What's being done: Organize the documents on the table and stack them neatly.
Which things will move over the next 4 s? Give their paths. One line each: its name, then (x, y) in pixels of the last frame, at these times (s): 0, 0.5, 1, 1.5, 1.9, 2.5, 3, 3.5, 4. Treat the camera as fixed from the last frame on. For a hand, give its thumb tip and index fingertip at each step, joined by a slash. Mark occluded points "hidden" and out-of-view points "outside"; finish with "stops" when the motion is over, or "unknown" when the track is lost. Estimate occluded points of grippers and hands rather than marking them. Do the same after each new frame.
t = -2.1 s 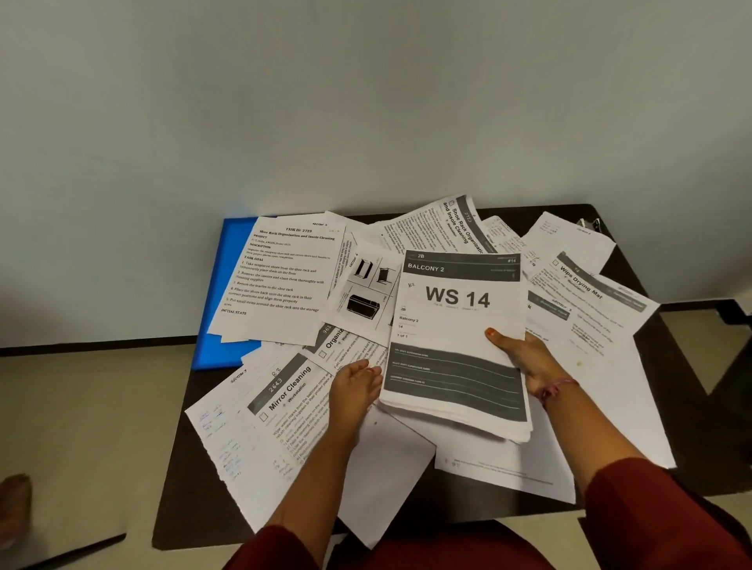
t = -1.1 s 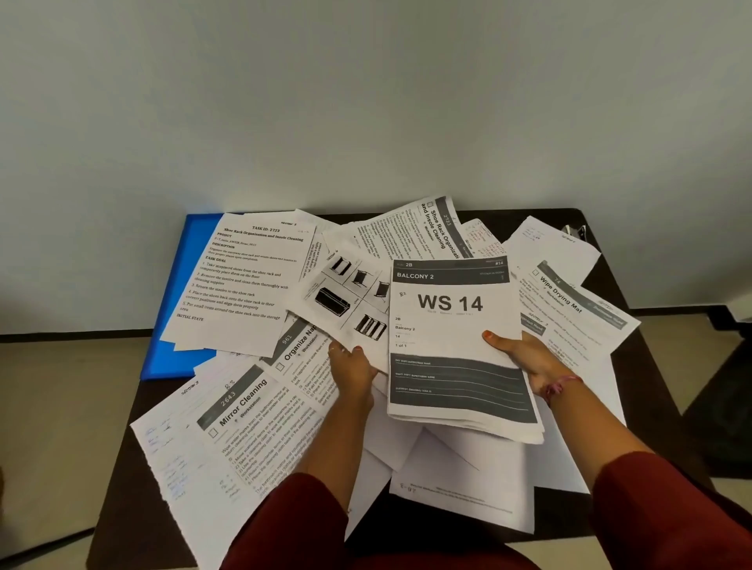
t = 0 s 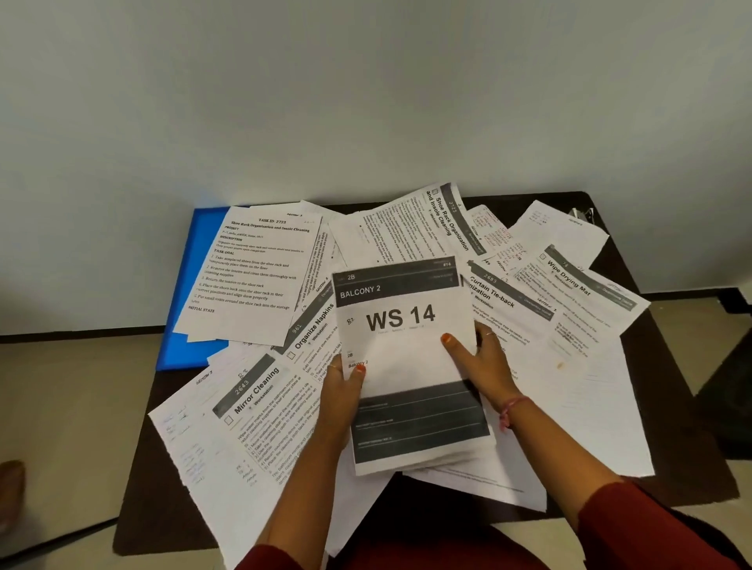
paper stack with WS 14 cover: (409, 358) (406, 303) (407, 290) (403, 282) (403, 275) (433, 369) (429, 402) stops
left hand: (361, 361)/(352, 350) (363, 321)/(354, 305) (368, 300)/(340, 276) (368, 302)/(341, 303) (364, 290)/(345, 292) (386, 361)/(379, 344) (386, 395)/(377, 390) (370, 328)/(366, 320) (383, 313)/(376, 306)
right hand: (445, 332)/(456, 316) (443, 303)/(448, 286) (447, 274)/(474, 253) (453, 276)/(474, 262) (457, 273)/(471, 260) (479, 362)/(476, 349) (481, 395)/(486, 381) (470, 307)/(475, 294) (455, 310)/(457, 293)

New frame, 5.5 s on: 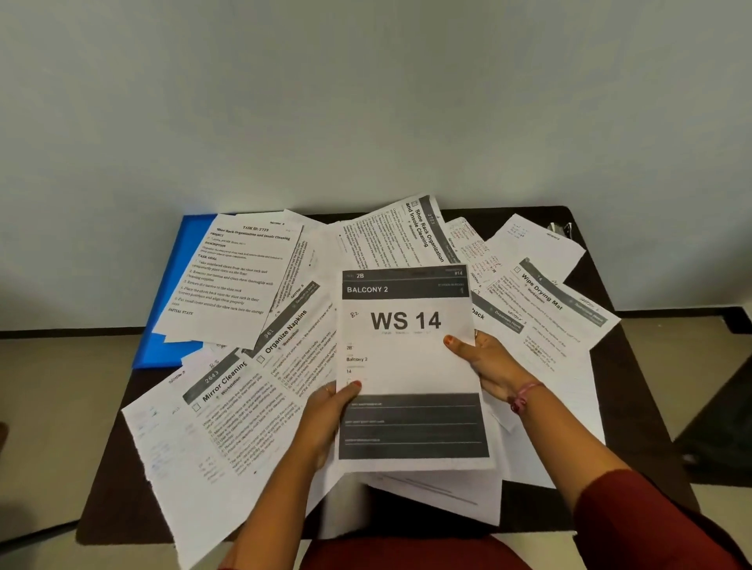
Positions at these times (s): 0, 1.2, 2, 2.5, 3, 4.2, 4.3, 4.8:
paper stack with WS 14 cover: (410, 362) (214, 370) (180, 367) (186, 363) (189, 362) (211, 304) (212, 297) (222, 278)
Task ID 2723 text sheet: (228, 277) (228, 277) (223, 258) (350, 277) (385, 303) stops
Charging Small Items sheet: hidden hidden hidden (237, 259) (236, 255) (293, 255) (294, 255) (296, 249)
left hand: (358, 384)/(362, 377) (168, 417)/(172, 406) (126, 403)/(133, 399) (131, 395)/(139, 391) (132, 395)/(141, 392) (155, 324)/(161, 327) (157, 315)/(161, 320) (170, 291)/(168, 292)
right hand: (446, 338)/(441, 322) (307, 322)/(302, 332) (258, 295)/(264, 291) (379, 293)/(392, 287) (232, 315)/(233, 282) (257, 315)/(273, 284) (263, 303)/(279, 281) (286, 285)/(302, 266)

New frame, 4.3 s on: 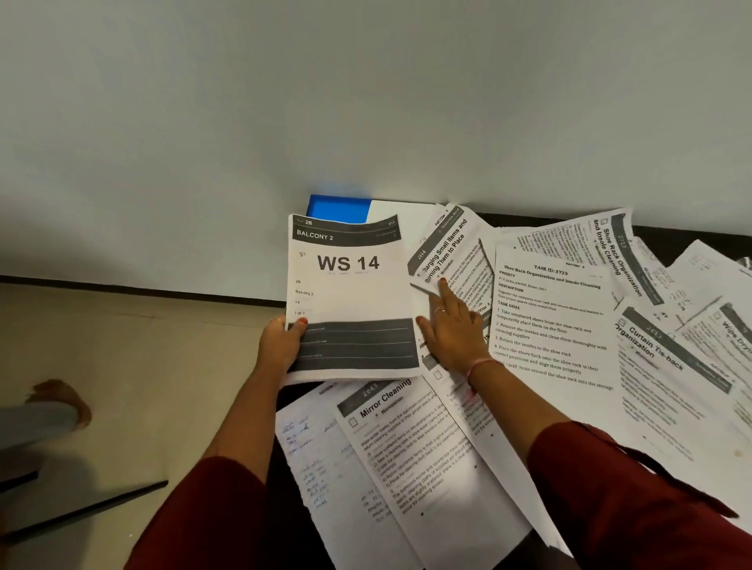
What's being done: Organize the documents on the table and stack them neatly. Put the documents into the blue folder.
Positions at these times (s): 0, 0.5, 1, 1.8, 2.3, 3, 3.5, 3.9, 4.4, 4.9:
paper stack with WS 14 cover: (351, 297) (361, 277) stops
Mirror Cleaning sheet: (425, 464) (425, 464) (425, 464) (425, 464) (415, 445) (429, 450) (425, 432) (392, 431) (346, 369) (334, 361)
Organize Napkins sheet: (488, 429) (488, 429) (488, 429) (488, 429) (492, 412) (494, 410) (494, 416) (464, 426) (429, 458) (419, 460)
left hand: (301, 316)/(297, 319) (312, 288)/(302, 286) (324, 284)/(304, 266) (354, 364)/(336, 335) (383, 440)/(340, 409) (394, 461)/(394, 434) (394, 436)/(386, 408) (381, 403)/(381, 396) (363, 425)/(356, 421) (331, 424)/(328, 420)
right hand: (421, 316)/(432, 289) (452, 299)/(465, 277) (443, 299)/(448, 282) (476, 354)/(471, 337) (439, 436)/(458, 383) (485, 413)/(486, 388) (492, 420)/(495, 393) (434, 449)/(425, 424) (447, 428)/(434, 419) (483, 412)/(501, 377)

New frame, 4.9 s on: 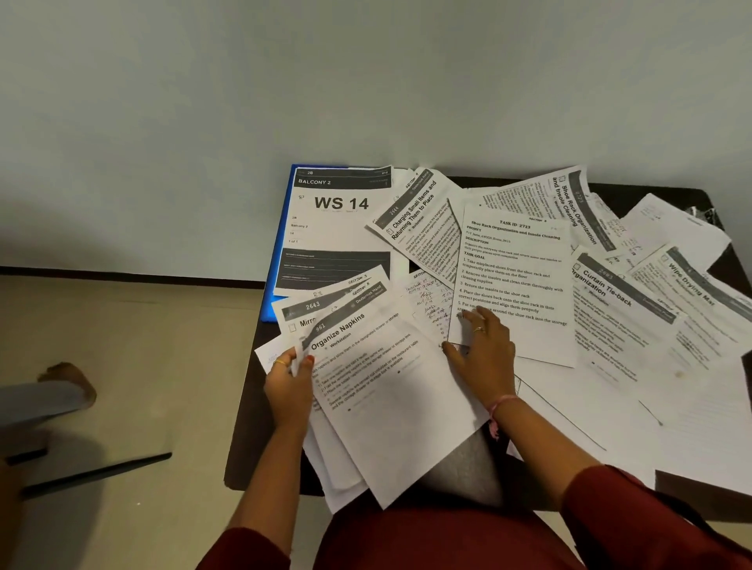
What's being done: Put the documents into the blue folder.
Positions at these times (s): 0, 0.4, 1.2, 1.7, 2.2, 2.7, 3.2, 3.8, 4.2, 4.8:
Task ID 2723 text sheet: (515, 282) (516, 283) (529, 280) (529, 288) (538, 300) (517, 326) stops
Mirror Cleaning sheet: (317, 315) (329, 303) (389, 272) (422, 268) stops
Organize Napkins sheet: (390, 388) (393, 387) (444, 365) (460, 360) (463, 361) (440, 368) (430, 348) stops
Curtain Tie-back Organization sheet: (611, 329) (611, 329) (611, 329) (611, 329) (611, 329) (611, 329) (611, 329) (608, 349) (611, 343) (649, 360)
Wipe Drying Mat sheet: (690, 317) (690, 317) (690, 317) (690, 317) (690, 317) (690, 317) (690, 317) (676, 339) (673, 338) (708, 313)
left hand: (311, 356)/(308, 355) (318, 348)/(314, 344) (381, 309)/(378, 302) (413, 303)/(407, 297) (431, 303)/(421, 280) (482, 326)/(452, 314) (507, 348)/(482, 307) (632, 386)/(614, 341) (639, 385)/(620, 341) (703, 383)/(662, 345)
right hand: (447, 344)/(464, 314) (463, 335)/(461, 323) (541, 318)/(539, 299) (539, 326)/(538, 306) (534, 336)/(532, 317) (505, 402)/(496, 380) (617, 365)/(606, 354) (726, 366)/(744, 356) (734, 347)/outside outside

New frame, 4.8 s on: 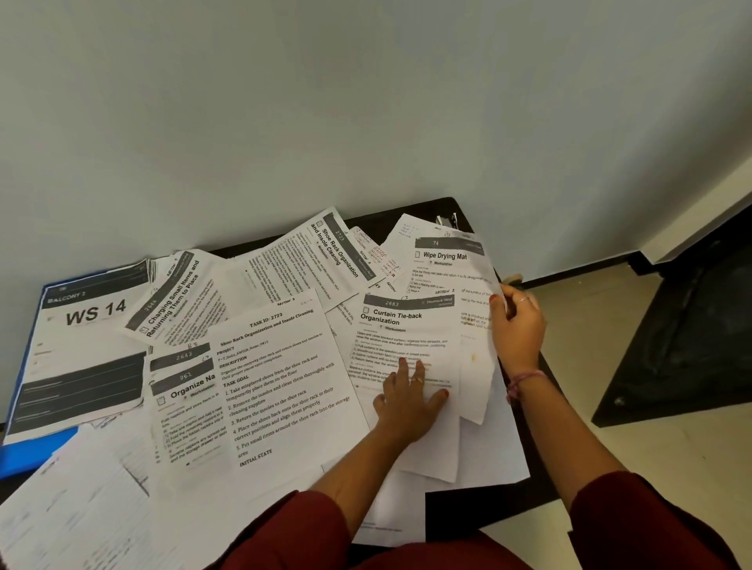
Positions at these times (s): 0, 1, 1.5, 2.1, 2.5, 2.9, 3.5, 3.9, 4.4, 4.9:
Curtain Tie-back Organization sheet: (405, 378) (366, 390) (415, 352) (471, 309) hidden hidden hidden hidden hidden hidden
Wipe Drying Mat sheet: (458, 311) (436, 327) (433, 379) (432, 387) (434, 382) (397, 380) (332, 403) (288, 392) (286, 393) (291, 387)
left hand: (442, 389)/(417, 359) (373, 365)/(351, 360) (374, 360)/(355, 355) (394, 379)/(399, 369) (389, 377)/(392, 364) (347, 380)/(345, 366) (270, 408)/(268, 398) (231, 420)/(233, 411) (225, 409)/(215, 398) (223, 392)/(229, 382)
right hand: (497, 297)/(496, 290) (486, 276)/(487, 270) (477, 344)/(475, 339) (472, 354)/(467, 350) (468, 344)/(481, 335) (429, 333)/(426, 334) (358, 352)/(357, 353) (315, 338)/(323, 331) (312, 340)/(319, 333) (321, 330)/(336, 320)

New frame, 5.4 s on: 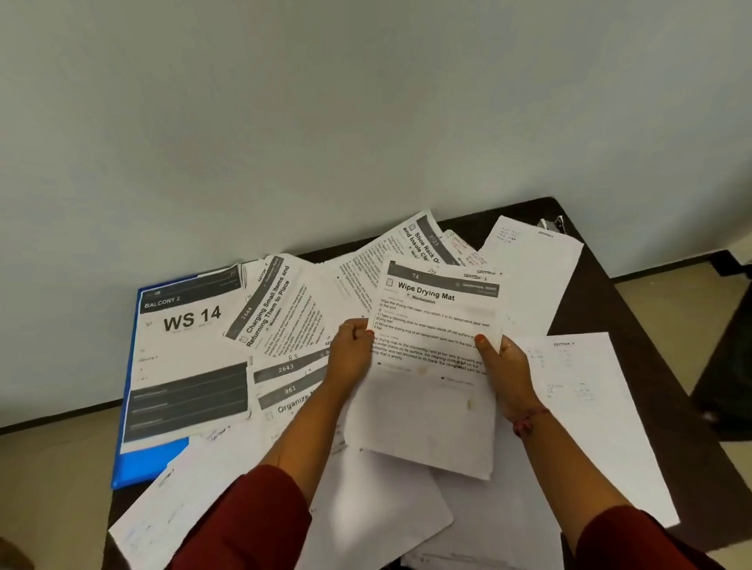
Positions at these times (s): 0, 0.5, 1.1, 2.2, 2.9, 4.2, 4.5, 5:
Organize Napkins sheet: (347, 464) (347, 464) (347, 464) (347, 464) (347, 464) (347, 464) (313, 444) (292, 402)
Wipe Drying Mat sheet: (430, 364) (455, 328) (462, 326) (507, 446) (503, 441) (444, 457) (396, 462) (353, 479)
Shoe Rack Organization sheet with dark header: (382, 264) (395, 265) (405, 256) hidden hidden hidden hidden hidden
left hand: (367, 334)/(373, 325) (389, 248)/(382, 250) (409, 210)/(407, 211) (428, 396)/(441, 399) (440, 412)/(441, 398) (373, 435)/(379, 431) (295, 468)/(284, 461) (285, 474)/(272, 460)
right hand: (479, 335)/(474, 329) (506, 317)/(501, 317) (510, 311)/(505, 308) (540, 389)/(530, 386) (526, 389)/(530, 371) (477, 407)/(471, 398) (427, 420)/(421, 411) (385, 422)/(381, 419)

